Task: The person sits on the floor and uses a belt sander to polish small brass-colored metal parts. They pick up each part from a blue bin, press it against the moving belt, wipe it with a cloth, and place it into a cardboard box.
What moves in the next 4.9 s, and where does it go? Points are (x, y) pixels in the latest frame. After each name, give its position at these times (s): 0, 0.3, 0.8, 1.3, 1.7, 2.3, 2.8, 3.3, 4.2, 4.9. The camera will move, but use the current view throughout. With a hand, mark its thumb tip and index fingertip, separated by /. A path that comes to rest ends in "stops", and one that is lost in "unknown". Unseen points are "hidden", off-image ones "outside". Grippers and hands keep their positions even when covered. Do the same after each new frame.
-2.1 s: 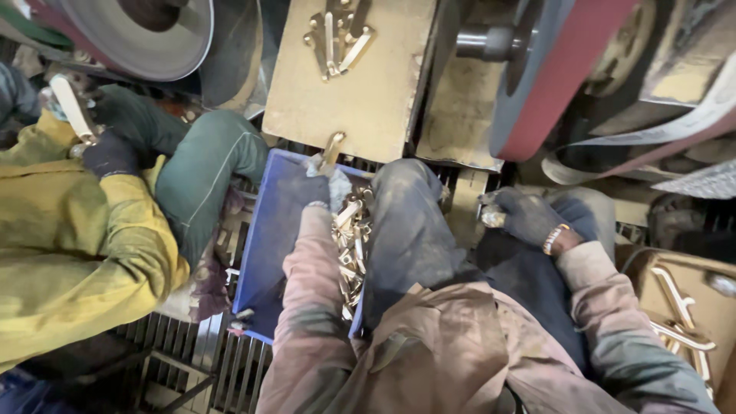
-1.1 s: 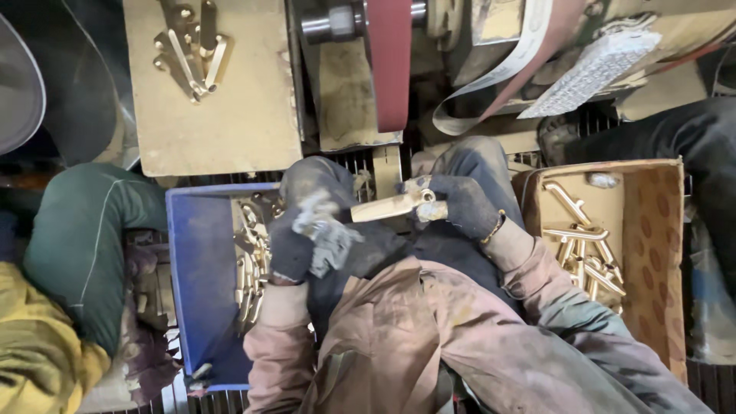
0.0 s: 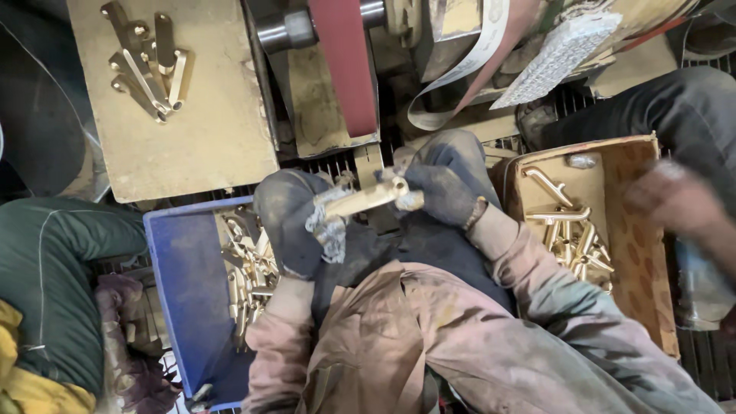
brass lever handle: (365, 199) (354, 153) (360, 141) (357, 139) (374, 182) (398, 209) (391, 211) (366, 149) (362, 145) (391, 160)
crumpled gray-blue cloth: (329, 227) (327, 180) (333, 168) (333, 164) (343, 219) (363, 243) (355, 245) (332, 179) (335, 175) (355, 183)
left hand: (318, 205)/(322, 185) (326, 167)/(330, 152) (328, 150)/(334, 140) (326, 148)/(332, 140) (339, 199)/(345, 178) (374, 238)/(366, 210) (356, 233)/(354, 214) (332, 166)/(336, 151) (332, 153)/(339, 146) (361, 165)/(369, 155)
right hand: (396, 202)/(387, 176) (386, 152)/(383, 140) (383, 134)/(379, 130) (380, 131)/(379, 132) (406, 165)/(398, 145) (425, 200)/(408, 168) (423, 207)/(408, 175) (393, 146)/(388, 132) (387, 147)/(387, 140) (411, 176)/(417, 154)

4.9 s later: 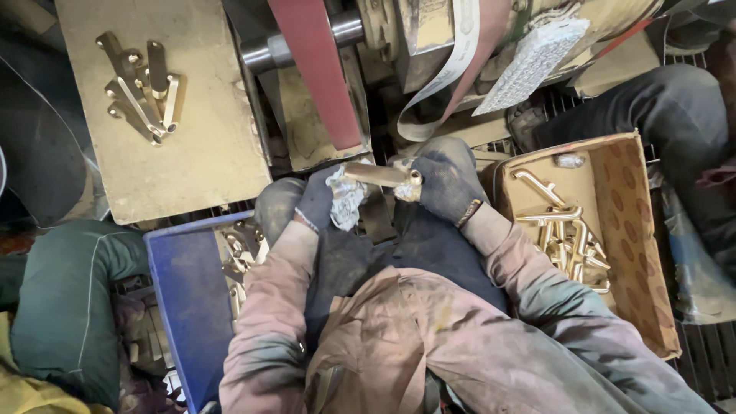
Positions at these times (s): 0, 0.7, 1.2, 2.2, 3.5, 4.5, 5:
brass lever handle: (378, 175) (370, 156) (359, 155) (371, 151) (363, 161) (380, 218) (371, 202)
crumpled gray-blue cloth: (345, 199) (351, 182) (344, 180) (358, 179) (348, 182) (344, 243) (336, 229)
left hand: (349, 181)/(357, 170) (340, 164)/(347, 150) (333, 162)/(339, 153) (348, 161)/(350, 150) (333, 158)/(344, 152) (344, 226)/(353, 202) (339, 214)/(341, 191)
right hand: (398, 190)/(403, 168) (382, 163)/(392, 143) (371, 157)/(378, 141) (390, 152)/(393, 146) (375, 147)/(371, 147) (411, 230)/(403, 199) (403, 213)/(395, 182)

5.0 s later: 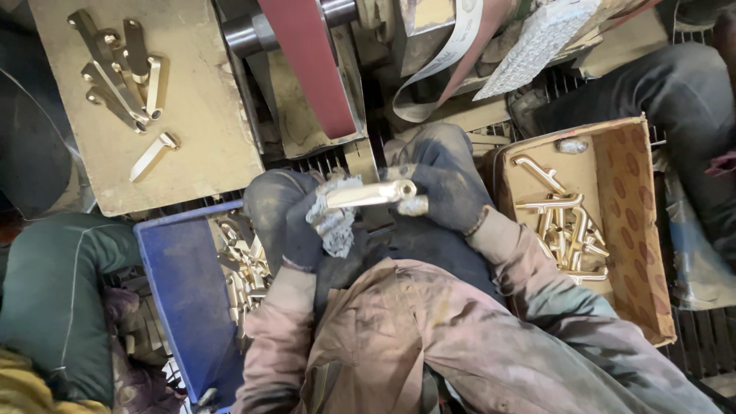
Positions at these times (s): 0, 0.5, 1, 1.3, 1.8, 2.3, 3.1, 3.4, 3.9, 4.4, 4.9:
brass lever handle: (369, 194) (344, 149) (339, 147) (346, 165) (360, 166) (359, 168) (359, 169) (362, 166) (359, 176) (343, 218) hidden
crumpled gray-blue cloth: (333, 222) (324, 182) (324, 181) (328, 202) (334, 202) (333, 201) (344, 180) (346, 177) (341, 191) (323, 233) (232, 285)
left hand: (336, 207)/(338, 183) (315, 158)/(319, 157) (315, 155)/(323, 151) (327, 183)/(328, 165) (339, 193)/(336, 169) (339, 191)/(333, 165) (346, 166)/(346, 152) (349, 161)/(352, 155) (345, 178)/(345, 158) (329, 228)/(321, 206) (206, 279)/(204, 273)
right hand: (402, 206)/(394, 174) (372, 138)/(363, 131) (364, 134)/(358, 133) (380, 148)/(376, 145) (388, 167)/(378, 143) (388, 177)/(383, 153) (365, 199)/(373, 180) (363, 198)/(368, 182) (368, 205)/(364, 184) (365, 227)/(357, 200) (363, 220)/(360, 203)

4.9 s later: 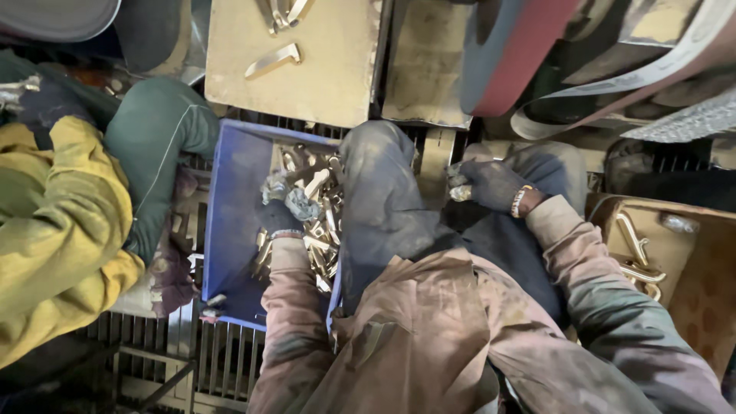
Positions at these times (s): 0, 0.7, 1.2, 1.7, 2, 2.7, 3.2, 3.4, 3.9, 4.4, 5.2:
brass lever handle: (273, 60) (273, 60) (273, 60) (276, 63) (283, 70) (296, 126) (401, 191) (442, 198) (460, 172) (443, 193) (450, 139)
crumpled gray-blue cloth: (297, 201) (327, 217) (317, 195) (252, 74) (268, 83) (282, 137) (352, 210) (386, 215) (358, 202) (418, 203) (421, 153)
left hand: (278, 184)/(278, 178) (310, 195)/(314, 192) (292, 174)/(295, 169) (255, 84)/(242, 65) (269, 90)/(265, 82) (282, 130)/(273, 111) (341, 180)/(358, 177) (383, 189)/(395, 178) (374, 211)/(361, 188) (414, 188)/(418, 166) (430, 137)/(436, 125)
right hand: (455, 194)/(457, 178) (453, 190)/(465, 174) (461, 186)/(467, 173) (458, 187)/(464, 174) (459, 188)/(461, 174) (456, 186)/(454, 169) (448, 220)/(445, 173) (467, 215)/(462, 185) (495, 181)/(487, 162) (488, 191)/(479, 177) (491, 144)/(489, 135)

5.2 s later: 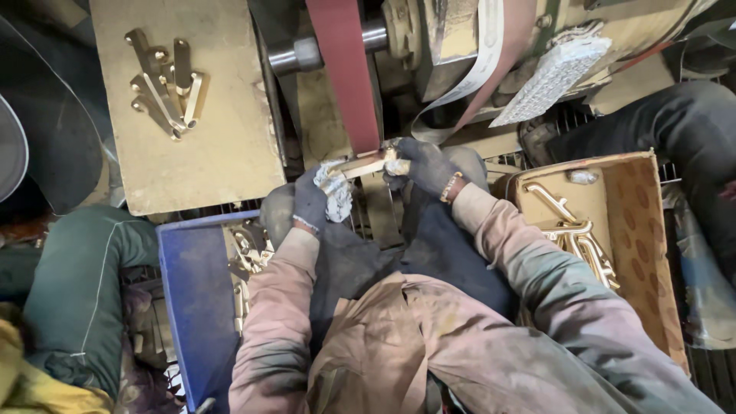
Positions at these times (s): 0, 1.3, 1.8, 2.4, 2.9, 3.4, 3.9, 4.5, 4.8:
brass lever handle: (363, 166) (370, 188) (384, 234) (391, 197) (390, 156) (380, 157) (383, 153) (369, 157) (391, 150)
crumpled gray-blue cloth: (335, 192) (343, 217) (350, 261) (356, 220) (369, 177) (360, 179) (363, 175) (352, 174) (371, 175)
left hand: (337, 175)/(338, 163) (342, 204)/(345, 185) (333, 236)/(327, 211) (363, 209)/(366, 187) (368, 156)/(373, 154) (350, 154)/(360, 150) (355, 156)/(361, 146) (341, 151)/(351, 147) (365, 156)/(367, 144)
right hand: (388, 165)/(385, 157) (400, 186)/(393, 162) (409, 248)/(397, 215) (418, 217)/(416, 186) (411, 163)/(418, 149) (392, 155)/(399, 139) (404, 149)/(404, 137) (386, 148)/(382, 144) (410, 151)/(409, 148)

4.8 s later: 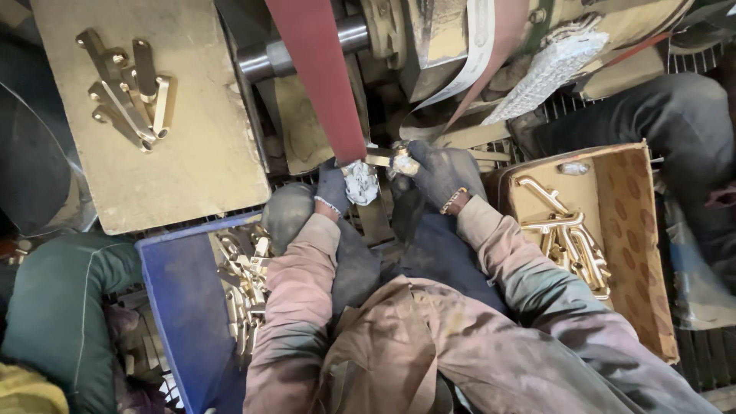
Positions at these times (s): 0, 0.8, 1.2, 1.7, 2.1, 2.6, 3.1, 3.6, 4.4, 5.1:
brass lever handle: (378, 156) (380, 156) (365, 167) (368, 168) (383, 219) (382, 221) (384, 213) (378, 163) (367, 184) (364, 185)
crumpled gray-blue cloth: (360, 183) (361, 181) (350, 186) (347, 195) (350, 246) (351, 248) (352, 239) (358, 188) (347, 203) (351, 195)
left hand: (353, 164)/(354, 151) (354, 161)/(357, 152) (335, 162)/(343, 156) (346, 173)/(350, 166) (353, 237)/(354, 214) (352, 241)/(350, 218) (356, 228)/(355, 202) (352, 166)/(357, 161) (339, 178)/(347, 174) (354, 175)/(355, 168)
right hand: (399, 161)/(398, 158) (400, 157)/(398, 158) (382, 157)/(381, 160) (398, 174)/(395, 168) (416, 231)/(407, 201) (413, 235)/(404, 202) (413, 228)/(407, 196) (400, 170)/(410, 160) (380, 211)/(390, 190) (376, 206)/(366, 191)

